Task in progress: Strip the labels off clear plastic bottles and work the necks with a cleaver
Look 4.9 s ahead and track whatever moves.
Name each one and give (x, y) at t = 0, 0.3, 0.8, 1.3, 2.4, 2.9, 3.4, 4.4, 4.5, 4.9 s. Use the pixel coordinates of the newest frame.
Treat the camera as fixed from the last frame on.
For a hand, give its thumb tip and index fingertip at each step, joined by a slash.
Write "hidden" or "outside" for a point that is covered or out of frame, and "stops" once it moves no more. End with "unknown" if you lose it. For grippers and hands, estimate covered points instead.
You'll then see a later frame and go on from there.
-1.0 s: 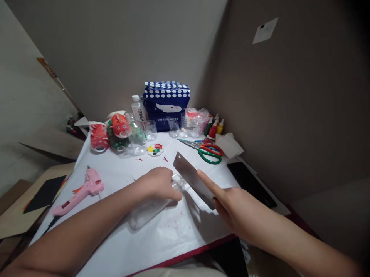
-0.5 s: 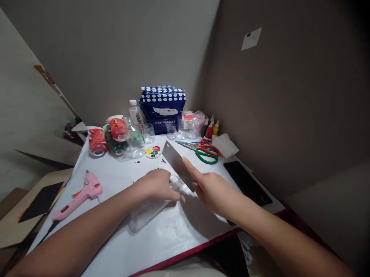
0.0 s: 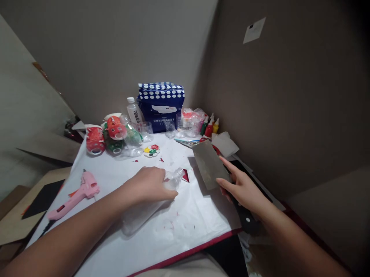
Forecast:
steel cleaver with black handle: (210, 165) (201, 173) (199, 174) (199, 174) (199, 174) (201, 177) (211, 168) (189, 181) stops
clear plastic bottle without label: (151, 202) (155, 204) (159, 208) (159, 211) (155, 216) (154, 189) (158, 203) stops
left hand: (175, 192)/(162, 186) (186, 188)/(166, 185) (190, 202)/(171, 186) (187, 198)/(174, 186) (185, 206)/(175, 191) (178, 181)/(168, 171) (183, 196)/(169, 189) (180, 199)/(168, 194) (180, 199)/(169, 193) (180, 198)/(170, 189)
right hand: (217, 178)/(219, 158) (210, 183)/(207, 165) (193, 189)/(192, 186) (198, 190)/(195, 186) (208, 182)/(207, 178) (218, 195)/(211, 173) (226, 186)/(220, 177) (221, 208)/(195, 175) (221, 208)/(194, 175) (216, 204)/(195, 173)

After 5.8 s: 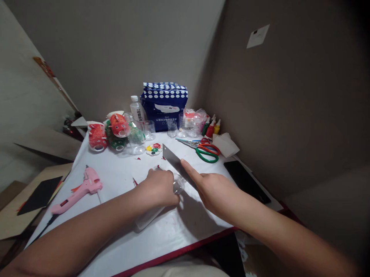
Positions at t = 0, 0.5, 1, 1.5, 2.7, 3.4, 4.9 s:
steel cleaver with black handle: (179, 166) (197, 181) (190, 173) (179, 163) (180, 164) (179, 162) (198, 183)
right hand: (208, 190)/(184, 161) (227, 209)/(201, 173) (215, 198)/(195, 166) (203, 187)/(184, 157) (204, 188)/(184, 159) (202, 188)/(184, 159) (224, 206)/(203, 173)

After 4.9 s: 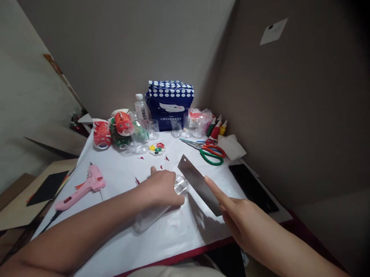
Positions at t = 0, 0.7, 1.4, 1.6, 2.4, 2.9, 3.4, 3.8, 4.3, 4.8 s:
steel cleaver with black handle: (201, 186) (197, 181) (194, 175) (181, 162) (194, 176) (181, 163) (185, 169) (198, 182) (194, 178) (183, 165)
right hand: (229, 212)/(208, 176) (224, 208)/(203, 174) (218, 200)/(199, 167) (201, 184)/(188, 156) (218, 200)/(201, 168) (203, 186)/(188, 157) (212, 196)/(190, 164) (225, 208)/(203, 173) (219, 206)/(200, 172) (204, 188)/(189, 158)

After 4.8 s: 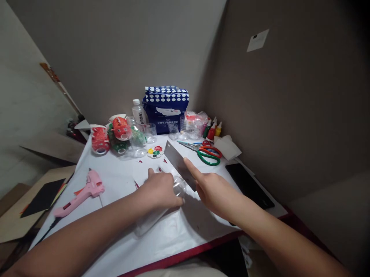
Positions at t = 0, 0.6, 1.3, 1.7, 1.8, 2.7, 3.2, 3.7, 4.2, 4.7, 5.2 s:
steel cleaver with black handle: (181, 166) (185, 171) (181, 165) (198, 184) (190, 176) (200, 187) (176, 163) (201, 188) (177, 163) (203, 190) (180, 162)
right hand: (202, 187)/(187, 159) (208, 193)/(190, 164) (199, 185)/(188, 158) (223, 208)/(203, 175) (215, 200)/(196, 169) (225, 212)/(206, 178) (192, 176)/(179, 153) (225, 210)/(209, 178) (194, 176)/(180, 154) (230, 214)/(212, 182) (197, 178)/(186, 153)

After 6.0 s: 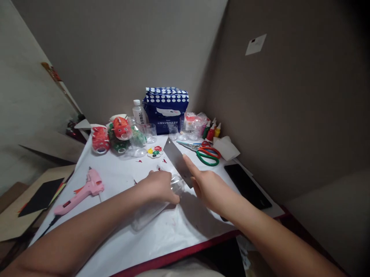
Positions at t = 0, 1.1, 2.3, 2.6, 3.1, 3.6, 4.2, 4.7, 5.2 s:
steel cleaver with black handle: (180, 163) (194, 181) (193, 181) (190, 178) (189, 175) (179, 163) (183, 162) (192, 181) (175, 163)
right hand: (197, 183)/(185, 156) (219, 207)/(198, 173) (217, 207)/(199, 174) (221, 207)/(193, 171) (211, 196)/(197, 167) (196, 181)/(182, 155) (204, 186)/(192, 160) (231, 220)/(201, 182) (198, 185)/(180, 160)

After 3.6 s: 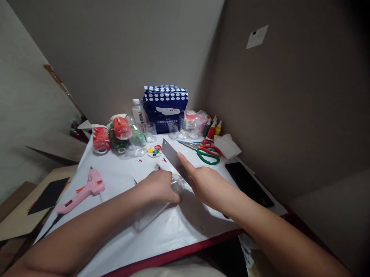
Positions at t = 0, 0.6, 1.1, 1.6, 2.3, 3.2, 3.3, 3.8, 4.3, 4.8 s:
steel cleaver with black handle: (177, 162) (181, 161) (190, 180) (173, 162) (180, 165) (177, 162) (183, 168) (176, 160) (182, 168) (192, 180)
left hand: (180, 198)/(169, 187) (179, 196)/(169, 187) (180, 196)/(169, 188) (179, 197)/(169, 188) (178, 197)/(170, 187) (178, 198)/(170, 187) (178, 198)/(170, 187) (179, 198)/(170, 187) (178, 199)/(171, 186) (185, 204)/(171, 187)
right hand: (195, 180)/(180, 154) (203, 185)/(190, 158) (230, 219)/(199, 181) (196, 183)/(178, 159) (204, 188)/(188, 160) (199, 185)/(185, 158) (209, 196)/(192, 166) (195, 182)/(182, 156) (207, 194)/(191, 165) (221, 211)/(202, 177)

